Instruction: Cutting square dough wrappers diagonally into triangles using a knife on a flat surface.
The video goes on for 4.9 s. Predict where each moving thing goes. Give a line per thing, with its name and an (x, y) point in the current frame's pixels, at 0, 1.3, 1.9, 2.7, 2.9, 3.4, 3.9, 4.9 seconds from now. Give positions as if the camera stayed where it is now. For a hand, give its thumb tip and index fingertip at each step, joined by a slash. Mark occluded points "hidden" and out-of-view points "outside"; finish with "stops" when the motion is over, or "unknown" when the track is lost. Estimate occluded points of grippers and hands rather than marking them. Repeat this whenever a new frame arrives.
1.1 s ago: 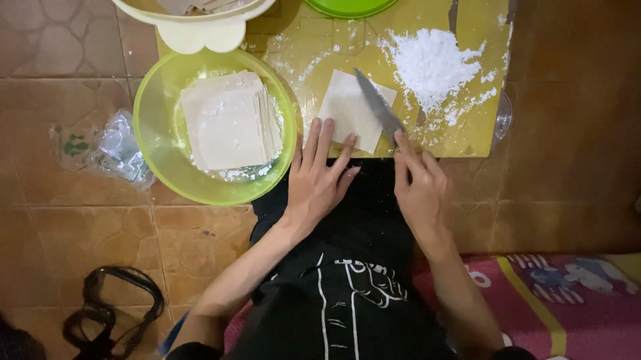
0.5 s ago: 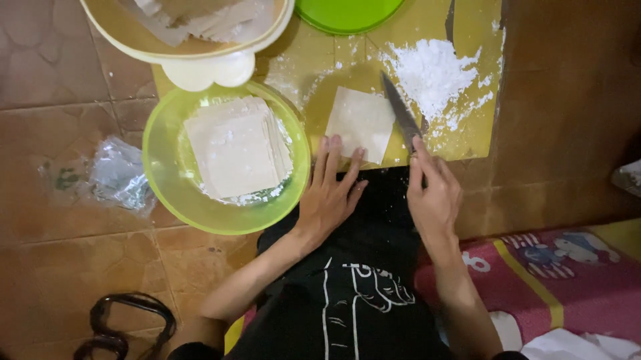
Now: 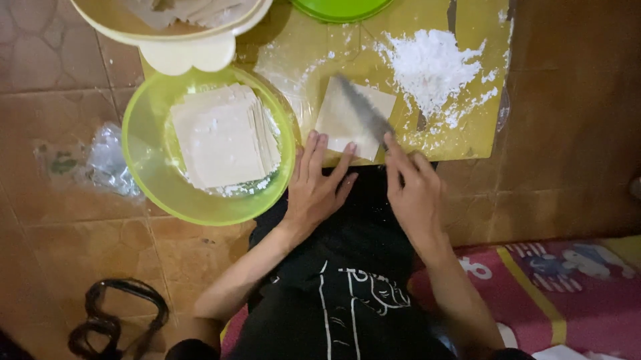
kitchen knife with steel blade: (370, 116) (354, 151) (371, 133) (377, 127) (361, 139) (388, 118) (359, 138) (357, 132)
right hand: (388, 161)/(381, 139) (376, 186)/(369, 165) (383, 178)/(380, 157) (392, 174)/(387, 152) (383, 181)/(377, 158) (395, 169)/(394, 144) (379, 180)/(373, 158) (379, 173)/(374, 150)

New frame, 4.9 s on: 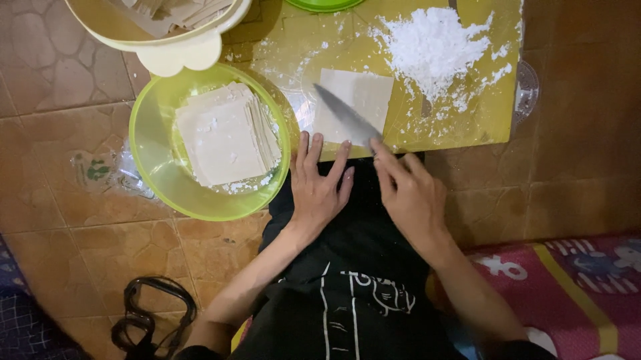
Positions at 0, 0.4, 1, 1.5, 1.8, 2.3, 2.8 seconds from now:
kitchen knife with steel blade: (354, 122) (389, 101) (353, 116) (344, 125) (387, 98) (408, 94) (384, 82)
right hand: (379, 163)/(372, 140) (403, 148)/(401, 124) (374, 163)/(366, 144) (372, 160)/(361, 139) (405, 145)/(402, 119) (422, 147)/(421, 119) (408, 140)/(405, 112)

